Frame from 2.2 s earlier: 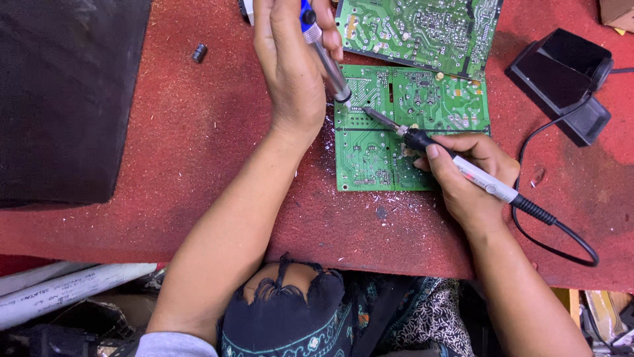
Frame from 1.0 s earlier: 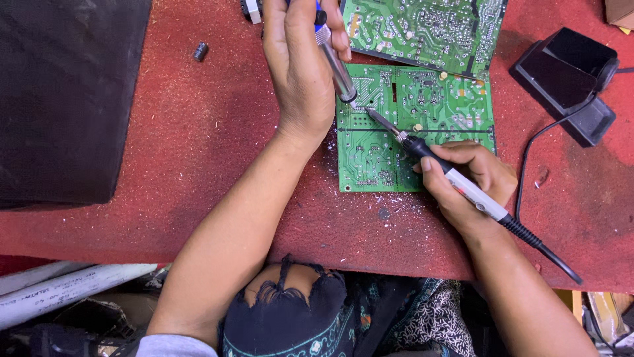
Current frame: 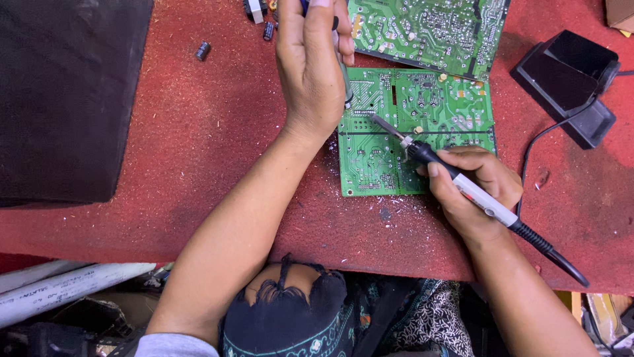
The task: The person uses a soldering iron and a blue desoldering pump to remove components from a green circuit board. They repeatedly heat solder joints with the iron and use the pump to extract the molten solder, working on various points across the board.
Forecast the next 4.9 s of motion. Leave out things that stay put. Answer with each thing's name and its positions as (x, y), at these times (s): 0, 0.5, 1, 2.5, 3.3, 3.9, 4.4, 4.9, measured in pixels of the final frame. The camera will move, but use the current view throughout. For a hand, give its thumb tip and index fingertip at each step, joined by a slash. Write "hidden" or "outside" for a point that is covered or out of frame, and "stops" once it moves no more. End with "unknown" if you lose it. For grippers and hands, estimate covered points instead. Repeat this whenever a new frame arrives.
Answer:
soldering iron with white and black handle: (459, 179) (451, 177) (450, 179) (477, 171) (462, 173) (456, 172) stops
blue and silver desoldering pump: (334, 36) (336, 37) (314, 27) (385, 44) (275, 21) (311, 19) (329, 33) (334, 33)
left hand: (321, 2)/(334, 16) outside/(335, 21) (314, 1)/(331, 14) (412, 36)/(405, 5) outside/(298, 21) outside/(301, 2) outside/(324, 11) outside/(337, 20)
right hand: (433, 165)/(447, 157) (425, 163)/(437, 155) (424, 163)/(437, 159) (455, 149)/(460, 148) (437, 157)/(445, 152) (430, 159)/(440, 150) stops

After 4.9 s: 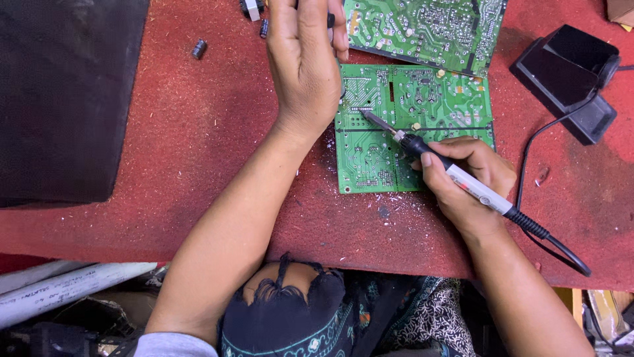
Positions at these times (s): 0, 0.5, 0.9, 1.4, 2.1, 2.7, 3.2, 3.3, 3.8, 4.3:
soldering iron with white and black handle: (452, 171) (454, 169) (460, 165) (454, 168) (440, 183) (463, 173) (482, 164) (477, 164) (461, 170) (452, 169)
blue and silver desoldering pump: (329, 30) (333, 31) (336, 28) (331, 34) (339, 40) (349, 41) (366, 36) (300, 9) (298, 41) (308, 31)
left hand: outside/(331, 17) outside/(336, 19) outside/(339, 21) outside/(337, 15) (319, 2)/(336, 18) (342, 9)/(357, 26) (385, 16)/(391, 3) outside/(326, 11) outside/(296, 1) outside
right hand: (427, 156)/(436, 150) (429, 152)/(438, 149) (435, 146)/(441, 143) (427, 154)/(436, 147) (411, 167)/(428, 160) (437, 158)/(445, 149) (460, 140)/(467, 139) (453, 141)/(459, 140) (435, 154)/(446, 149) (427, 158)/(438, 149)

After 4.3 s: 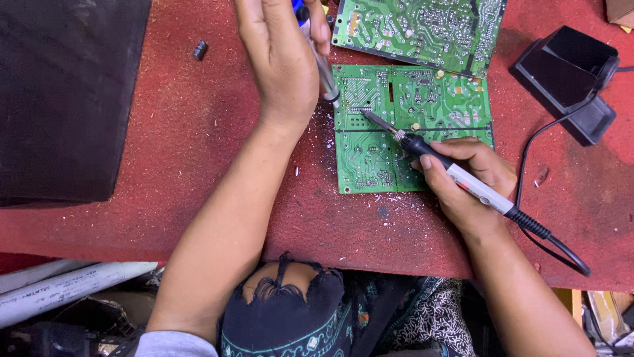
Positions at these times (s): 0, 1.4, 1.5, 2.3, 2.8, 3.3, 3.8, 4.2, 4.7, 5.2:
soldering iron with white and black handle: (452, 170) (453, 171) (452, 172) (452, 178) (472, 169) (456, 173) (486, 163) (457, 176) (511, 151) (511, 93)
blue and silver desoldering pump: (307, 32) (332, 41) (332, 41) (343, 47) (348, 29) (273, 51) (287, 22) (296, 21) (285, 18) (272, 8)
left hand: outside (318, 2)/(328, 9) (319, 3)/(329, 11) (332, 6)/(340, 9) (370, 9)/outside outside/(273, 19) outside outside outside outside
right hand: (426, 158)/(437, 149) (427, 158)/(439, 150) (425, 159)/(438, 152) (425, 168)/(436, 158) (449, 151)/(460, 145) (431, 159)/(443, 151) (464, 142)/(473, 140) (428, 164)/(439, 155) (484, 132)/(495, 120) (509, 67)/(478, 79)

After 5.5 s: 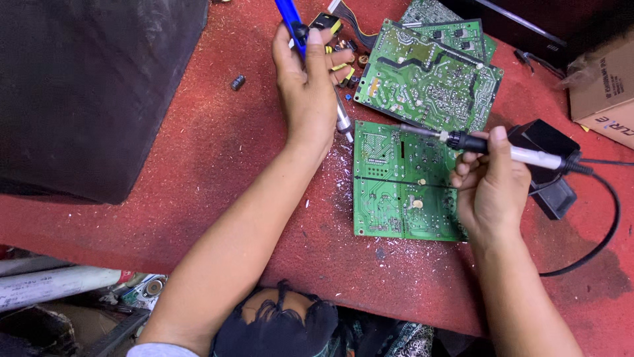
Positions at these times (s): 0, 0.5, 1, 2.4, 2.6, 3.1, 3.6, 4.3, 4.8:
soldering iron with white and black handle: (500, 151) (476, 152) (470, 155) (463, 167) (462, 170) (461, 176) (462, 176) (457, 182) (455, 182)
blue and silver desoldering pump: (312, 60) (317, 67) (326, 69) (332, 76) stops
left hand: (312, 38)/(300, 23) (323, 46)/(316, 26) (331, 49)/(326, 29) (337, 54)/(332, 30) (339, 54)/(334, 29) (342, 55)/(337, 30) stops
right hand: (500, 130)/(478, 137) (462, 140)/(458, 144) (458, 144)/(457, 147) (445, 157)/(447, 156) (443, 160)/(445, 158) (439, 164)/(443, 160) (441, 165)/(446, 161) (435, 171)/(444, 169) (433, 172)/(442, 168)

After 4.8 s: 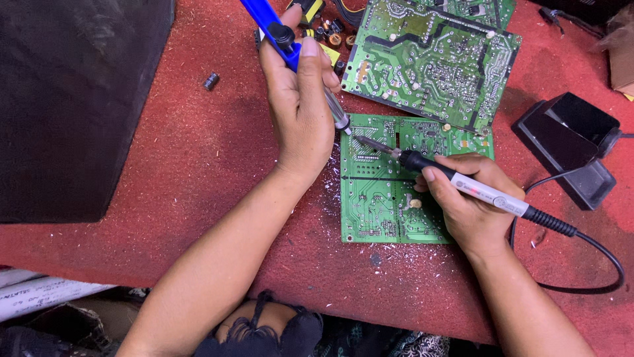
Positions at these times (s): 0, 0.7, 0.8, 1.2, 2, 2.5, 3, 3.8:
soldering iron with white and black handle: (456, 179) (538, 147) (525, 151) (482, 159) (471, 166) (474, 165) (473, 164) (464, 169)
blue and silver desoldering pump: (302, 70) (411, 100) (386, 85) (282, 71) (312, 71) (268, 79) (267, 80) (287, 65)
left hand: (307, 45)/(299, 14) (423, 112)/(426, 53) (399, 93)/(408, 50) (248, 24)/(301, 77) (295, 36)/(323, 25) (228, 46)/(253, 38) (231, 46)/(257, 35) (255, 36)/(273, 16)
right hand: (429, 168)/(439, 164) (533, 127)/(528, 134) (517, 131)/(514, 135) (463, 144)/(466, 146) (447, 156)/(452, 150) (451, 154)/(456, 151) (452, 151)/(457, 148) (439, 158)/(446, 153)

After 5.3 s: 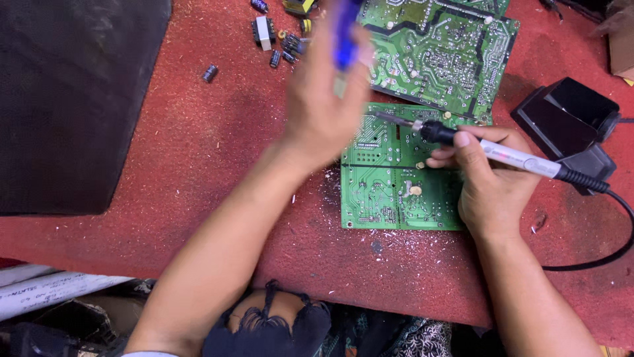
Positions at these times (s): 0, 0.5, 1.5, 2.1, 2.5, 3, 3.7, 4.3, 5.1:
soldering iron with white and black handle: (482, 147) (472, 151) (469, 160) (467, 164) (466, 166) (490, 153) (492, 155) (467, 161) (464, 166)
blue and silver desoldering pump: (343, 58) (269, 49) (302, 63) (309, 67) (310, 69) (327, 70) (255, 54) (282, 61) (299, 65)
left hand: (365, 51)/(364, 17) outside/(270, 37) (277, 24)/(293, 20) (285, 28)/(300, 24) (287, 30)/(303, 41) (312, 38)/(326, 31) (200, 9)/(275, 26) (251, 9)/(257, 17) (271, 22)/(290, 30)
right hand: (462, 133)/(466, 133) (449, 138)/(455, 136) (446, 144)/(452, 149) (444, 146)/(449, 153) (442, 149)/(448, 155) (468, 134)/(472, 140) (470, 137)/(476, 145) (442, 149)/(449, 150) (440, 149)/(446, 154)

